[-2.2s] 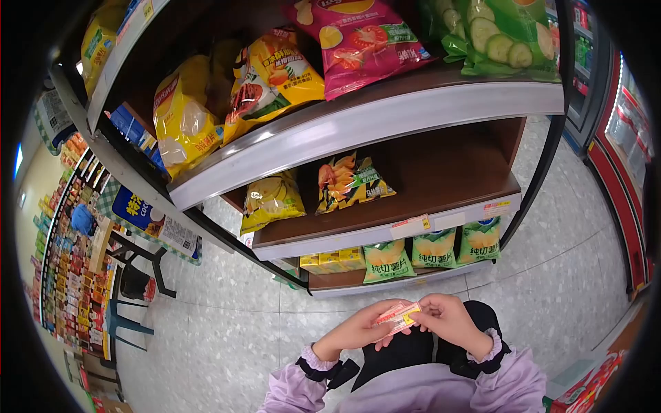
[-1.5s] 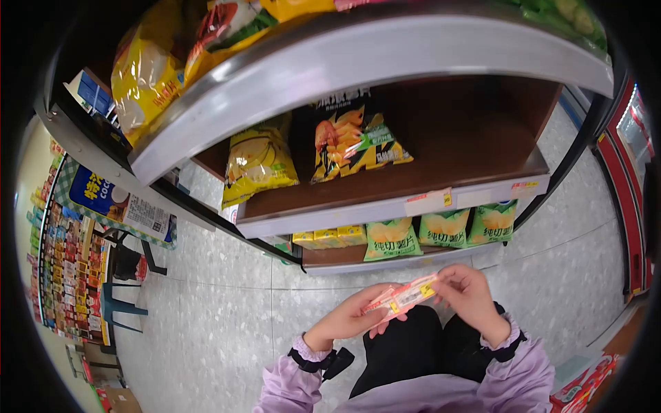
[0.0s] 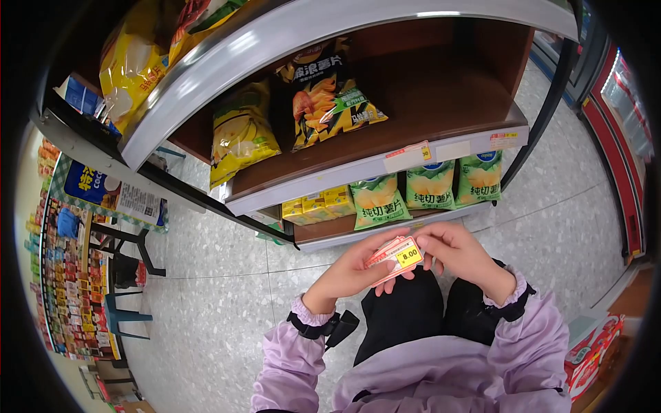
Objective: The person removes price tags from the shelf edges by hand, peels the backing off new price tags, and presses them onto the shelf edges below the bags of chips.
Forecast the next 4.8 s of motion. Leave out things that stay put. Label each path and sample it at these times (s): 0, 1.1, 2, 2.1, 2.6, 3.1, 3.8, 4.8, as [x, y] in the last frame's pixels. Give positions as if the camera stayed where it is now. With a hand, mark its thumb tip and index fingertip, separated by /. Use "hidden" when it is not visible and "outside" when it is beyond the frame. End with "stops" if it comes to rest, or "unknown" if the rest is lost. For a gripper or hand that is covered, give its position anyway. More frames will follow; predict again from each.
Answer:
stack of price tags: [388, 255] [378, 258] [401, 264] [402, 264] [414, 252] [423, 219] hidden hidden
8.00 price tag: [399, 256] [391, 260] [410, 267] [416, 265] [477, 242] [544, 212] hidden hidden
left hand: [395, 263]/[407, 229] [382, 273]/[395, 235] [404, 279]/[415, 243] [409, 280]/[420, 243] [415, 258]/[421, 219] [423, 219]/[450, 193] unknown
right hand: [418, 244]/[410, 245] [405, 250]/[405, 251] [420, 259]/[419, 256] [430, 259]/[429, 256] [494, 238]/[490, 233] [563, 209]/[553, 203] unknown

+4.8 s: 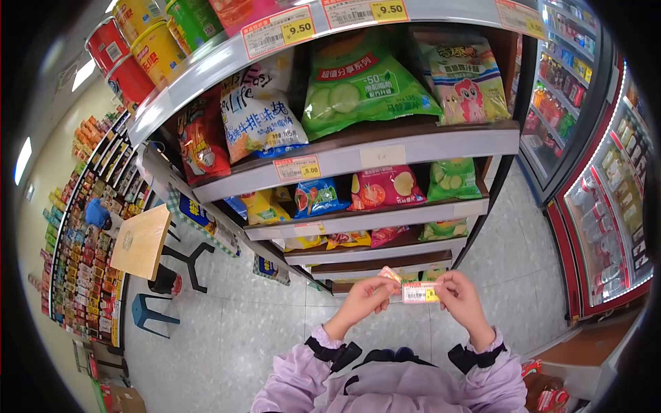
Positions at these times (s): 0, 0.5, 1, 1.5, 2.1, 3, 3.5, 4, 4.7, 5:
stack of price tags: [390, 277] [379, 259] [359, 216] [358, 205] [357, 205] [360, 205] [356, 206] [394, 237] [425, 283] [423, 292]
8.00 price tag: [420, 293] [406, 275] [390, 233] [391, 214] [393, 216] [390, 222] stops
left hand: [390, 286]/[399, 286] [389, 273]/[388, 271] [368, 233]/[368, 227] [371, 217]/[370, 210] [373, 216]/[373, 209] [372, 218]/[372, 213] [364, 223]/[368, 211] [396, 246]/[402, 210] [428, 298]/[440, 266] [427, 306]/[436, 278]
right hand: [436, 288]/[436, 285] [421, 268]/[422, 265] [406, 225]/[407, 221] [408, 213]/[407, 206] [410, 214]/[409, 207] [406, 214]/[406, 211] [411, 214]/[413, 211] [416, 232]/[417, 229] [442, 280]/[439, 279] [439, 289]/[438, 287]

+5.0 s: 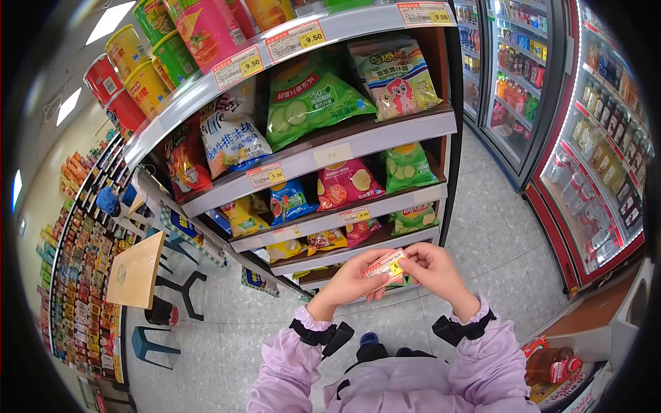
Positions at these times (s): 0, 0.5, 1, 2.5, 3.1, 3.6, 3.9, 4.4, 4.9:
stack of price tags: [385, 266] [361, 265] [312, 250] [322, 234] [387, 222] [396, 208] [395, 201] [395, 181] [396, 180]
5.00 price tag: hidden hidden [328, 252] [354, 234] [424, 213] [423, 215] [417, 217] [419, 188] [417, 190]
left hand: [390, 277]/[396, 252] [362, 274]/[373, 250] [317, 257]/[328, 240] [321, 239]/[336, 224] [386, 221]/[398, 215] [399, 216]/[404, 211] [404, 217]/[403, 209] [407, 191]/[406, 188] [407, 190]/[405, 187]
right hand: [400, 261]/[400, 261] [376, 258]/[379, 258] [337, 244]/[338, 245] [361, 224]/[362, 224] [437, 203]/[436, 204] [438, 208]/[438, 207] [431, 208]/[430, 206] [433, 186]/[431, 182] [432, 186]/[430, 183]

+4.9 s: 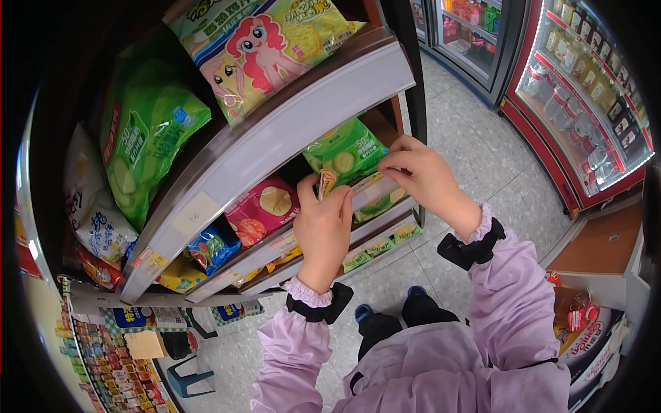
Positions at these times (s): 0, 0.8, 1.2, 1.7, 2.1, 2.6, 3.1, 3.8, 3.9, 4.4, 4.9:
stack of price tags: [326, 183] [330, 181] [333, 179] [337, 178] [340, 177] [332, 242] [298, 302] [243, 324] [239, 324] [220, 328] [220, 331]
8.00 price tag: hidden hidden hidden hidden hidden hidden hidden [246, 323] [242, 322] [244, 295] [233, 324]
left hand: [348, 194]/[344, 190] [350, 195]/[348, 190] [353, 195]/[349, 191] [353, 195]/[349, 191] [353, 195]/[349, 189] [335, 250]/[331, 206] [304, 321]/[309, 276] [248, 337]/[249, 303] [244, 337]/[245, 304] [226, 339]/[221, 307] [223, 341]/[219, 306]
right hand: [389, 173]/[384, 169] [391, 173]/[389, 169] [396, 171]/[393, 170] [394, 171]/[393, 168] [401, 174]/[397, 171] [369, 224]/[369, 218] [310, 295]/[322, 289] [254, 319]/[262, 313] [249, 320]/[255, 314] [248, 292]/[250, 286] [229, 319]/[230, 314]

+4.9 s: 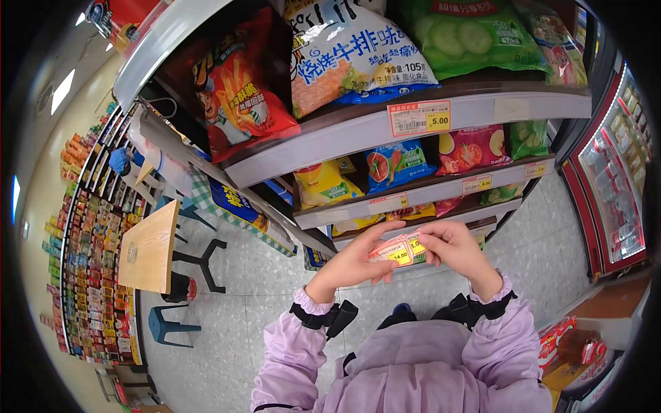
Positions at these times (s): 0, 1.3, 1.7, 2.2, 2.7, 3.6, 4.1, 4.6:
stack of price tags: [391, 253] [399, 257] [397, 256] [395, 254] [398, 250] [426, 248] [450, 250] [465, 245]
14.00 price tag: hidden [397, 262] [395, 262] [394, 259] [401, 251] [462, 233] [474, 245] [493, 233]
left hand: [395, 266]/[400, 223] [394, 230]/[415, 231] [385, 224]/[413, 236] [391, 234]/[408, 236] [401, 254]/[410, 236] [427, 249]/[435, 226] [452, 252]/[461, 232] [463, 248]/[471, 237]
right hand: [420, 237]/[411, 235] [410, 251]/[413, 249] [409, 251]/[411, 248] [407, 249]/[409, 245] [408, 248]/[412, 243] [482, 231]/[477, 229] [488, 243]/[482, 241] [510, 231]/[504, 228]

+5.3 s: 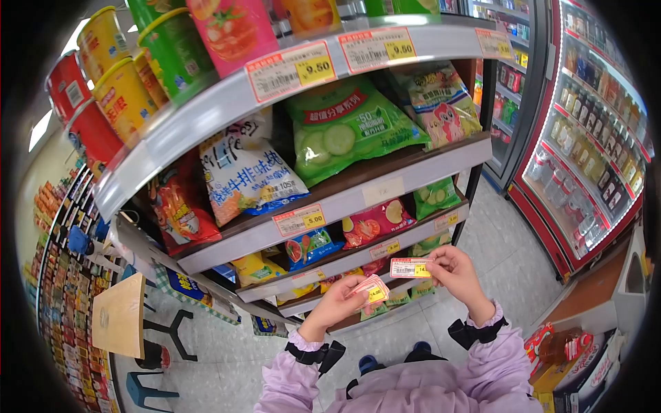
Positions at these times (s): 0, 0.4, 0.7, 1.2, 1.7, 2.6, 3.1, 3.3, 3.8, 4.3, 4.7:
stack of price tags: [372, 290] [357, 274] [354, 234] [354, 203] [355, 199] [356, 201] [355, 194] stops
14.00 price tag: [411, 268] [404, 243] [389, 213] [381, 183] [378, 173] [380, 176] [379, 173] stops
left hand: [368, 293]/[376, 286] [357, 276]/[364, 274] [349, 246]/[360, 229] [347, 212]/[361, 187] [347, 204]/[358, 175] [351, 209]/[356, 181] [344, 200]/[355, 176] [352, 198]/[357, 171] [354, 198]/[360, 172] [350, 203]/[356, 175] [347, 197]/[360, 174]
right hand: [429, 265]/[427, 260] [423, 228]/[421, 228] [409, 197]/[406, 194] [398, 168]/[393, 166] [395, 161]/[391, 153] [400, 163]/[395, 158] [404, 161]/[402, 155] [403, 160]/[403, 153] [404, 163]/[402, 155] [411, 185]/[412, 170] [409, 185]/[414, 172]

